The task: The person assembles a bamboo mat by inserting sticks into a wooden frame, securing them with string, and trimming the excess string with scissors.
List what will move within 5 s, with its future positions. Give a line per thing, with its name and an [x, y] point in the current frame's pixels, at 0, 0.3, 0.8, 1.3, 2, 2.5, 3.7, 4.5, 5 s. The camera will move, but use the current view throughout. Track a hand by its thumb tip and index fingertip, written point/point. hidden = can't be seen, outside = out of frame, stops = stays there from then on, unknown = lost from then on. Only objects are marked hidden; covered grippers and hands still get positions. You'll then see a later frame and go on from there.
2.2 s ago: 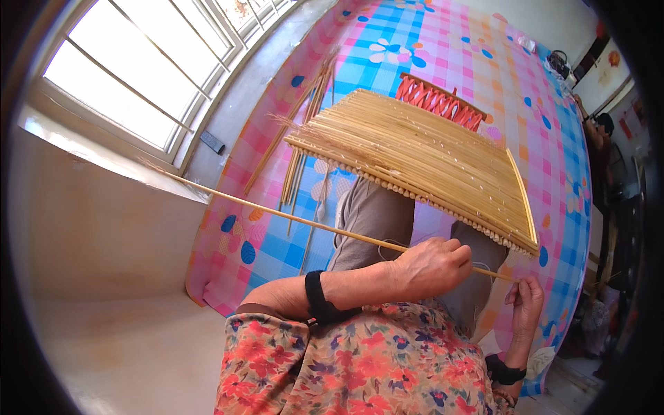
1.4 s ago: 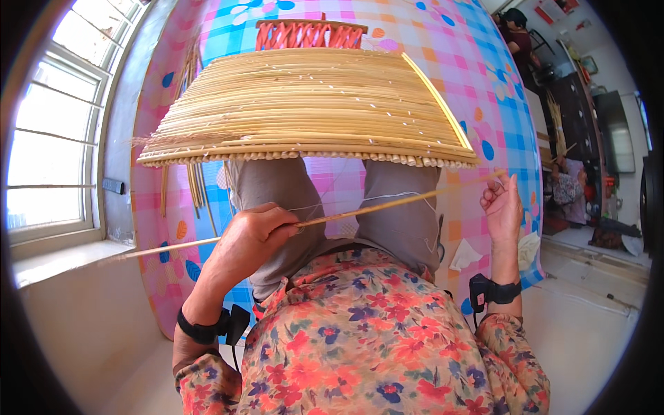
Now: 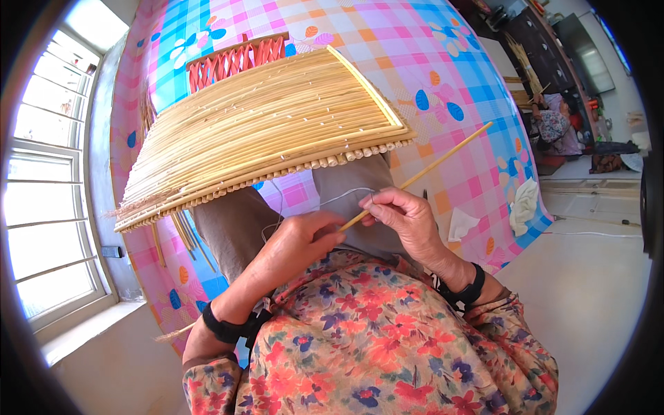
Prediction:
long bamboo stick with frayed tip: [334, 233] [336, 216] [335, 217] [336, 216] [341, 220] [335, 213] [338, 212] [342, 214] [333, 213]
left hand: [336, 237]/[340, 226] [336, 221]/[339, 216] [337, 220]/[346, 215] [336, 216]/[347, 216] [341, 221]/[345, 216] [336, 215]/[345, 206] [338, 216]/[341, 208] [344, 218]/[347, 211] [338, 213]/[338, 203]
right hand: [372, 207]/[366, 207] [375, 225]/[376, 220] [365, 226]/[353, 207] [367, 227]/[351, 209] [364, 225]/[350, 210] [364, 222]/[353, 206] [363, 221]/[353, 211] [362, 218]/[357, 212] [368, 225]/[361, 223]

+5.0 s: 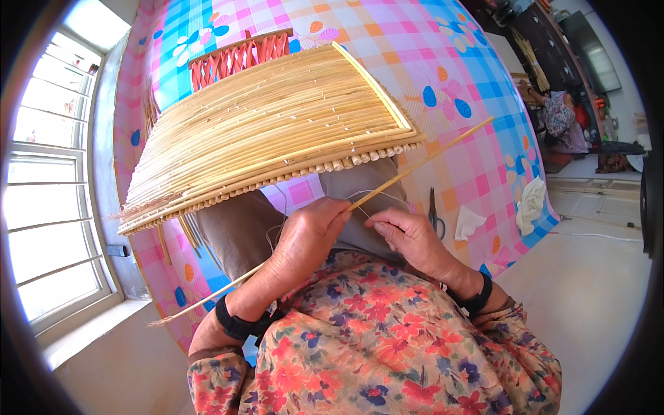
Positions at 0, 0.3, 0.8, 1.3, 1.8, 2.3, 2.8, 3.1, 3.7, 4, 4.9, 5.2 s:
long bamboo stick with frayed tip: [340, 214] [343, 214] [347, 213] [337, 201] [301, 215] [286, 229] [301, 239] [303, 232] [321, 216] [321, 217] [326, 229] [284, 252]
left hand: [345, 214]/[346, 203] [347, 218]/[347, 207] [347, 220]/[345, 210] [320, 214]/[324, 204] [276, 235]/[278, 225] [259, 247]/[265, 237] [273, 249]/[278, 240] [338, 230]/[337, 213] [347, 206]/[354, 209] [342, 207]/[351, 205] [354, 233]/[360, 218] [347, 238]/[349, 224]
right hand: [375, 226]/[368, 224] [374, 226]/[365, 227] [372, 229]/[373, 221] [380, 242]/[379, 236] [379, 235]/[376, 225] [446, 175]/[429, 158] [424, 175]/[418, 177] [392, 183]/[392, 184] [414, 181]/[407, 169] [414, 183]/[408, 172] [427, 189]/[407, 194] [415, 203]/[400, 200]

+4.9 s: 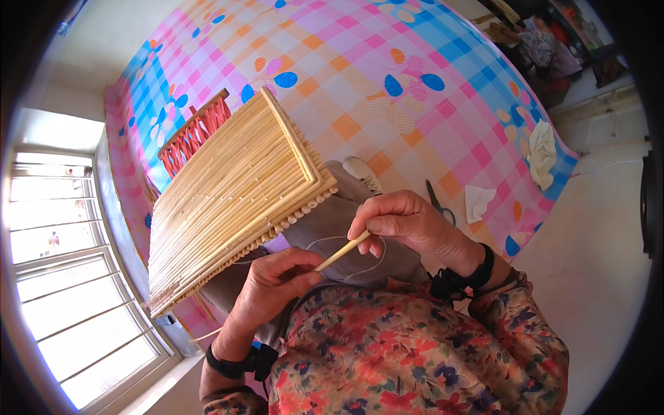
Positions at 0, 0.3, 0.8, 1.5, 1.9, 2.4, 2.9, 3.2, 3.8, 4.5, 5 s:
long bamboo stick with frayed tip: [282, 288] [259, 311] [214, 314] [187, 313] [177, 317] [171, 316] [156, 300] [158, 295] [179, 303] [158, 306] [156, 291]
left hand: [318, 279]/[322, 263] [313, 285]/[312, 272] [294, 283]/[291, 272] [207, 303]/[196, 300] [199, 303]/[189, 300] [187, 311]/[174, 304] [170, 298]/[161, 290] [171, 300]/[162, 292] [177, 314]/[168, 306] [175, 314]/[157, 309] [202, 313]/[195, 297]
right hand: [369, 222]/[350, 235] [360, 241]/[346, 241] [346, 250]/[332, 247] [303, 229]/[285, 226] [288, 229]/[268, 230] [251, 231]/[226, 230] [247, 231]/[224, 226] [247, 224]/[224, 221] [257, 222]/[234, 216] [271, 300]/[256, 292] [248, 316]/[232, 313]

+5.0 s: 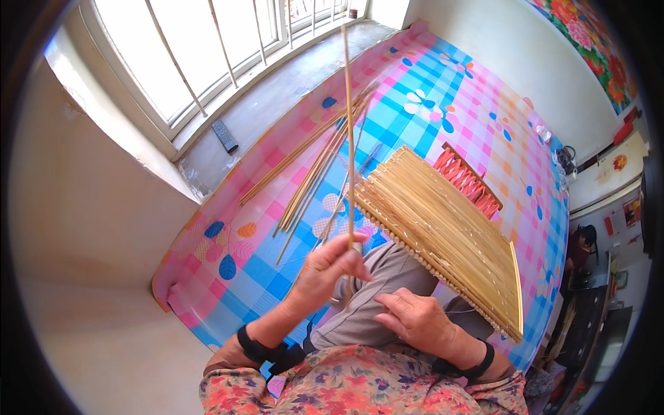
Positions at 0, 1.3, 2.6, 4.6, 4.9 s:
long bamboo stick with frayed tip: [351, 176] [284, 127] [403, 252] stops
pale smooth bamboo stick: hidden hidden [320, 168] [325, 232] [386, 284]
left hand: [354, 256]/[363, 239] [261, 226]/[263, 221] [288, 223]/[289, 222] [417, 311]/[420, 313] [426, 341]/[436, 331]
right hand: [386, 316]/[382, 300] [439, 333]/[435, 325] [436, 331]/[434, 326] [434, 321]/[434, 310] [454, 337]/[458, 329]

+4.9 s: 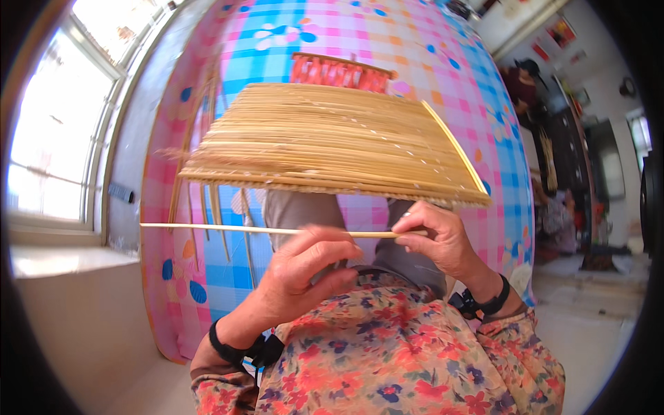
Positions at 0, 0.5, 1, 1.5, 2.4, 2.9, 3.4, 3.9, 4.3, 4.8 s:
pale smooth bamboo stick: [275, 230] [353, 250] [353, 251] [342, 261] [349, 264] [347, 264] [336, 263] [336, 261] [342, 260] [341, 253]
white string with needle: hidden [420, 226] [433, 235] [426, 235] [439, 229] [434, 229] stops
left hand: [355, 266]/[358, 250] [386, 252]/[391, 242] [381, 248]/[380, 245] [380, 246]/[385, 241] [396, 240]/[404, 234] [397, 236]/[400, 238] [393, 240]/[392, 240] [396, 239]/[394, 243] [400, 243]/[399, 243] [408, 254]/[413, 242]
right hand: [399, 239]/[397, 229] [429, 247]/[428, 227] [431, 265]/[431, 259] [398, 277]/[398, 274] [423, 252]/[418, 235] [417, 252]/[408, 233] [414, 254]/[405, 240] [412, 249]/[406, 243] [413, 247]/[408, 242] [420, 258]/[420, 245]

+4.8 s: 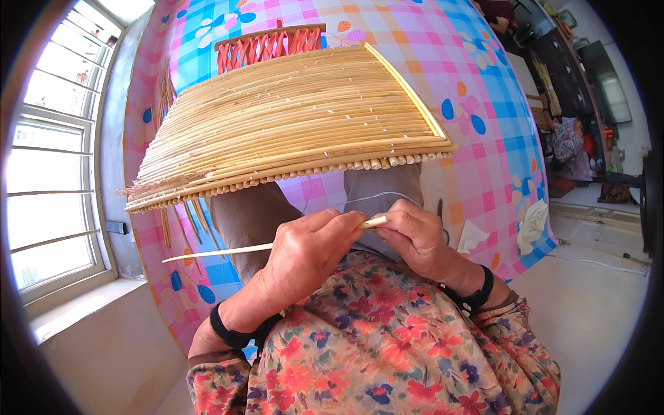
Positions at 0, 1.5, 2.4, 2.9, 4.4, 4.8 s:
pale smooth bamboo stick: [275, 246] [169, 227] [169, 186] [153, 183] [133, 189] [127, 194]
white string with needle: [384, 194] [376, 196] [383, 203] [364, 202] [353, 203] [369, 204]
left hand: [355, 233]/[357, 217] [253, 213]/[268, 184] [240, 190]/[250, 160] [224, 192]/[234, 156] [203, 175]/[205, 162] [185, 193]/[187, 170]
right hand: [376, 233]/[370, 219] [404, 248]/[397, 243] [375, 245]/[365, 239] [368, 240]/[361, 235] [363, 237]/[357, 233] [363, 243]/[357, 235]

